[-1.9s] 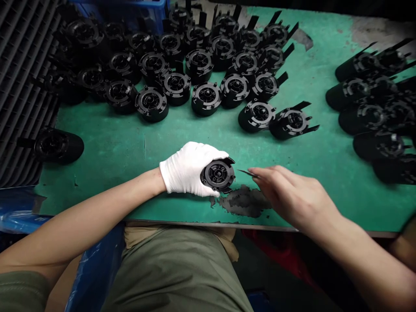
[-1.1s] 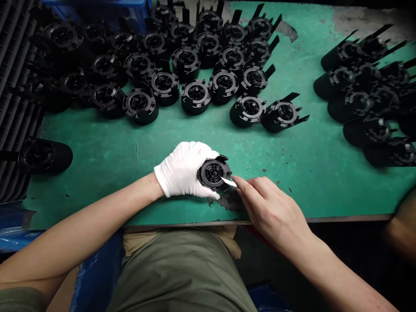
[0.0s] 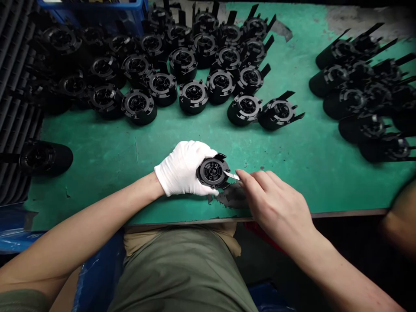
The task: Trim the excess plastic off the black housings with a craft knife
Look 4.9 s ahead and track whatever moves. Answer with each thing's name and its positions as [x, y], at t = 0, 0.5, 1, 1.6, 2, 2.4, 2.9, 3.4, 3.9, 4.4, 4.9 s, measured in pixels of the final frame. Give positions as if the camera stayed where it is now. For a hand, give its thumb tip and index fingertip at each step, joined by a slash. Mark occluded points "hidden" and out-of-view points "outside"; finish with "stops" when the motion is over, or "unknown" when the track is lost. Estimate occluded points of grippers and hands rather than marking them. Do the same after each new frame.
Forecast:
metal craft knife: [237, 177] [243, 169] [233, 168] [232, 168] [235, 166] [233, 168] [236, 162] [236, 174] [234, 178] [233, 178] [251, 191]
left hand: [219, 191]/[218, 159] [218, 194]/[218, 157] [218, 193]/[217, 159] [218, 192]/[219, 161] [217, 191]/[220, 160] [217, 191]/[220, 162] [219, 192]/[220, 160] [218, 193]/[222, 151] [219, 185]/[221, 158] [218, 184]/[223, 158] [231, 193]/[218, 154]
right hand: [251, 184]/[241, 172] [248, 175]/[243, 170] [250, 167]/[240, 170] [250, 161]/[241, 168] [243, 166]/[241, 165] [252, 161]/[239, 166] [245, 160]/[245, 165] [243, 183]/[236, 170] [261, 189]/[238, 175] [249, 181]/[236, 177] [258, 195]/[245, 176]

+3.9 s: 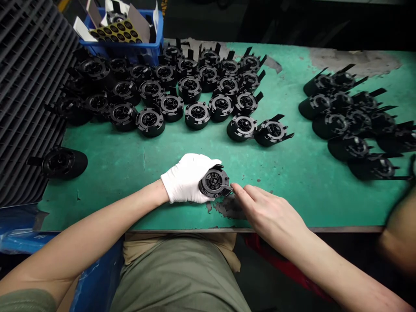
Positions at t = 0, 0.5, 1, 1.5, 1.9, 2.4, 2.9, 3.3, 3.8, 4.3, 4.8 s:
black cylindrical plastic housing: [214, 182] [215, 182] [217, 181] [217, 187] [217, 188] [218, 187] [218, 181] [221, 186] stops
metal craft knife: [232, 189] [231, 189] [247, 201] [238, 204] [229, 196] [233, 195] [258, 189] [244, 184] [254, 183] [240, 200] [239, 197]
left hand: [218, 195]/[221, 170] [217, 194]/[222, 170] [229, 203]/[218, 166] [234, 202]/[216, 181] [231, 196]/[217, 187] [229, 193]/[219, 191] [217, 195]/[226, 165] [220, 204]/[240, 167] [224, 205]/[234, 172] [231, 210]/[225, 178] [231, 210]/[225, 179]
right hand: [257, 200]/[235, 186] [246, 192]/[234, 188] [254, 206]/[242, 187] [241, 210]/[235, 198] [238, 211]/[231, 202] [244, 210]/[237, 208] [261, 196]/[256, 185] [254, 190]/[245, 183] [258, 193]/[250, 185] [259, 211]/[243, 196] [262, 211]/[241, 195]

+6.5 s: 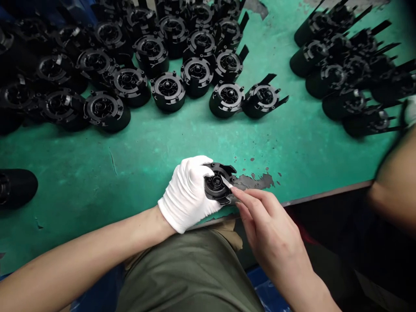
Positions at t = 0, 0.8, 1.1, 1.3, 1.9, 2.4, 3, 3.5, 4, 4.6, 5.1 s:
black cylindrical plastic housing: [217, 183] [218, 183] [218, 180] [217, 180] [216, 178] [215, 178] [215, 178] [215, 178] [213, 175] [212, 173] [214, 172]
metal craft knife: [231, 188] [236, 187] [267, 176] [247, 177] [235, 179] [236, 177] [233, 177] [234, 179] [227, 197] [238, 203] [232, 177]
left hand: [232, 193]/[216, 178] [229, 191]/[219, 165] [210, 199]/[233, 157] [218, 201]/[237, 156] [213, 198]/[238, 157] [213, 198]/[237, 158] [213, 197]/[237, 161] [213, 198]/[236, 160] [225, 196]/[221, 154] [224, 199]/[219, 153] [220, 194]/[219, 147]
right hand: [244, 205]/[234, 188] [250, 207]/[239, 192] [270, 184]/[264, 170] [256, 183]/[244, 173] [260, 176]/[231, 175] [254, 173]/[234, 172] [257, 174]/[232, 174] [254, 172]/[231, 174] [231, 200]/[223, 180] [236, 206]/[221, 202] [244, 180]/[220, 163]

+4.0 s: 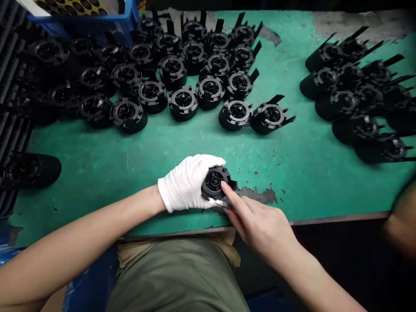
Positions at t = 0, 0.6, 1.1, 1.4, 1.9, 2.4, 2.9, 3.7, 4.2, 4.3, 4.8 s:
black cylindrical plastic housing: [216, 183] [215, 181] [217, 180] [230, 180] [234, 177] [194, 181] [184, 173] stops
metal craft knife: [228, 206] [238, 213] [234, 187] [253, 181] [283, 196] [264, 182] [234, 165] [210, 163] [206, 164] stops
left hand: [226, 204]/[225, 164] [224, 208]/[224, 163] [221, 202]/[224, 157] [220, 195]/[228, 169] [242, 197]/[238, 158] [187, 199]/[200, 164] [185, 191]/[186, 150] [187, 194]/[188, 149] [193, 195]/[190, 155] stops
right hand: [231, 210]/[225, 188] [235, 216]/[221, 210] [245, 191]/[223, 172] [254, 181]/[240, 178] [283, 197]/[265, 195] [256, 184]/[246, 178] [231, 172]/[221, 158] [218, 166]/[208, 156] [225, 161]/[207, 157] [227, 161]/[207, 158] [231, 159]/[208, 156]

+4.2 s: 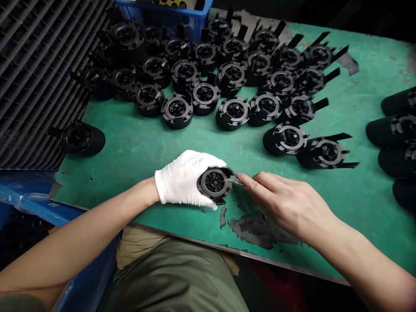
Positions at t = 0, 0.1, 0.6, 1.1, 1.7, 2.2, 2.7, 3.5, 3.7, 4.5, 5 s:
metal craft knife: [239, 182] [238, 181] [239, 181] [238, 181] [237, 186] [242, 194] [239, 193] [242, 190] [256, 183] [244, 183] [243, 181]
left hand: [216, 208]/[225, 168] [216, 208]/[225, 169] [217, 206]/[226, 169] [216, 207]/[225, 168] [217, 207]/[225, 168] [229, 212]/[220, 166] [226, 212]/[219, 167] [225, 206]/[222, 164] [218, 206]/[230, 165] [219, 202]/[232, 166] [219, 201]/[233, 167]
right hand: [261, 186]/[242, 176] [265, 187]/[243, 177] [269, 187]/[244, 176] [275, 191]/[242, 177] [269, 190]/[242, 179] [250, 202]/[242, 186] [255, 201]/[243, 190] [259, 197]/[246, 182] [261, 191]/[251, 178] [258, 188]/[247, 178] [276, 189]/[246, 179]

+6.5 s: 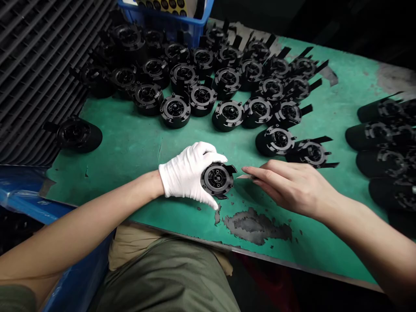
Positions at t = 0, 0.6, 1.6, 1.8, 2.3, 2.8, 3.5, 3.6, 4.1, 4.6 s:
metal craft knife: [250, 177] [253, 183] [240, 195] [240, 195] [241, 195] [239, 194] [250, 202] [245, 197] [235, 190] [238, 188]
left hand: [218, 206]/[225, 164] [222, 182]/[237, 155] [224, 209]/[233, 168] [224, 210]/[234, 168] [224, 210]/[234, 168] [222, 211]/[234, 167] [230, 200]/[220, 161] [231, 198]/[221, 164] [231, 197]/[222, 168] [230, 197]/[222, 168]
right hand: [259, 179]/[245, 169] [260, 189]/[250, 175] [261, 212]/[245, 194] [270, 215]/[246, 194] [271, 213]/[247, 193] [271, 210]/[243, 192] [255, 206]/[250, 188] [253, 205]/[248, 188] [255, 200]/[241, 190] [256, 199]/[242, 186]

